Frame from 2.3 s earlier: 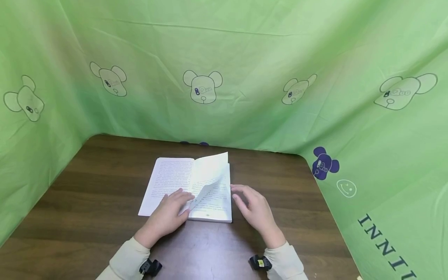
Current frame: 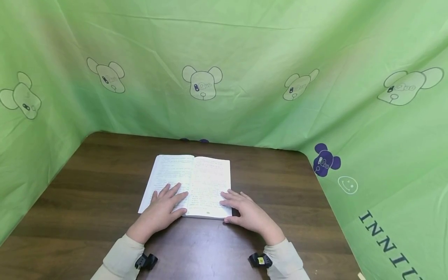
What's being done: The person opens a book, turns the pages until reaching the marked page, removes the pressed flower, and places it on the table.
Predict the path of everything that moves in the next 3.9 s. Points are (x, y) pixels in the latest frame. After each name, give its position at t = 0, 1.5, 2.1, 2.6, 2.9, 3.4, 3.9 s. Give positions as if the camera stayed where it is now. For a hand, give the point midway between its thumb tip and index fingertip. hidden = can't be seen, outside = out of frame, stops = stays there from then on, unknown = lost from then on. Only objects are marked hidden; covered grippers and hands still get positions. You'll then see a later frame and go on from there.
left hand: (198, 201) (205, 213) (205, 208) (193, 189) (190, 187) (194, 191) (198, 199)
right hand: (235, 211) (237, 202) (242, 197) (238, 200) (235, 205) (233, 210) (235, 211)

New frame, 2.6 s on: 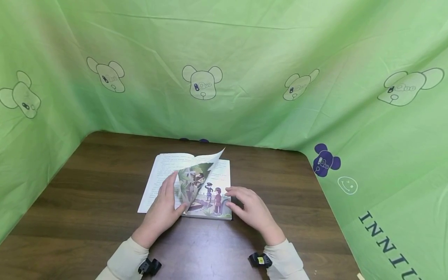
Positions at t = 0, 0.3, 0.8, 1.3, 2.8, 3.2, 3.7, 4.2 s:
left hand: (193, 188) (190, 187) (194, 191) (197, 199) (204, 209) (205, 209) (203, 204) (196, 187)
right hand: (238, 200) (235, 205) (233, 210) (235, 211) (237, 205) (236, 203) (241, 192) (236, 201)

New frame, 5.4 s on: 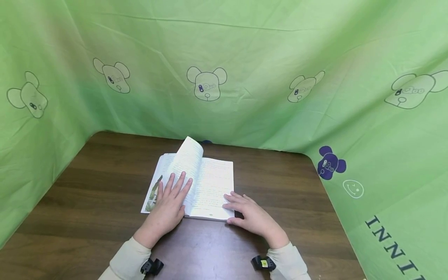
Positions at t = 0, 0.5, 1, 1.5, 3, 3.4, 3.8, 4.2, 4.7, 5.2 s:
right hand: (237, 214) (238, 214) (239, 215) (242, 215) (244, 196) (238, 207) (237, 213) stops

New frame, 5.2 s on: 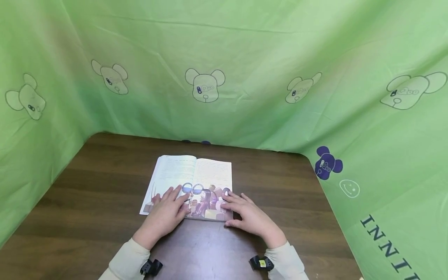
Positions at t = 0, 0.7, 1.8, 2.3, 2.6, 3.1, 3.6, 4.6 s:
left hand: (200, 201) (202, 204) (209, 212) (208, 208) (205, 204) (198, 192) (189, 190) (197, 199)
right hand: (235, 215) (236, 214) (237, 205) (241, 201) (244, 196) (236, 212) (237, 215) unknown

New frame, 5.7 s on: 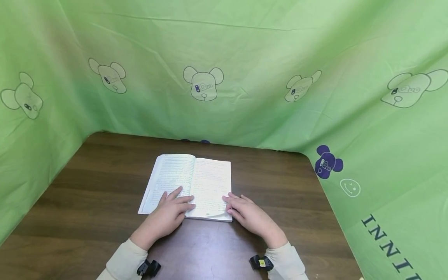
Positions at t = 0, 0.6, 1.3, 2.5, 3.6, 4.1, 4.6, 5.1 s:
left hand: (202, 209) (204, 213) (202, 200) (196, 202) (198, 202) (201, 204) (205, 210) (205, 210)
right hand: (240, 212) (239, 206) (241, 195) (235, 208) (235, 217) (236, 215) (239, 211) (239, 204)

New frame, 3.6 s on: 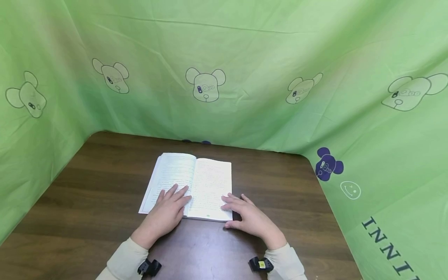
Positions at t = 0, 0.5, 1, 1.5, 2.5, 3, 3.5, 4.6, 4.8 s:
left hand: (199, 202) (202, 205) (206, 210) (206, 210) (199, 192) (197, 193) (197, 200) (206, 212) (206, 209)
right hand: (236, 218) (236, 216) (240, 212) (240, 205) (235, 213) (236, 216) (236, 215) (239, 209) (238, 206)

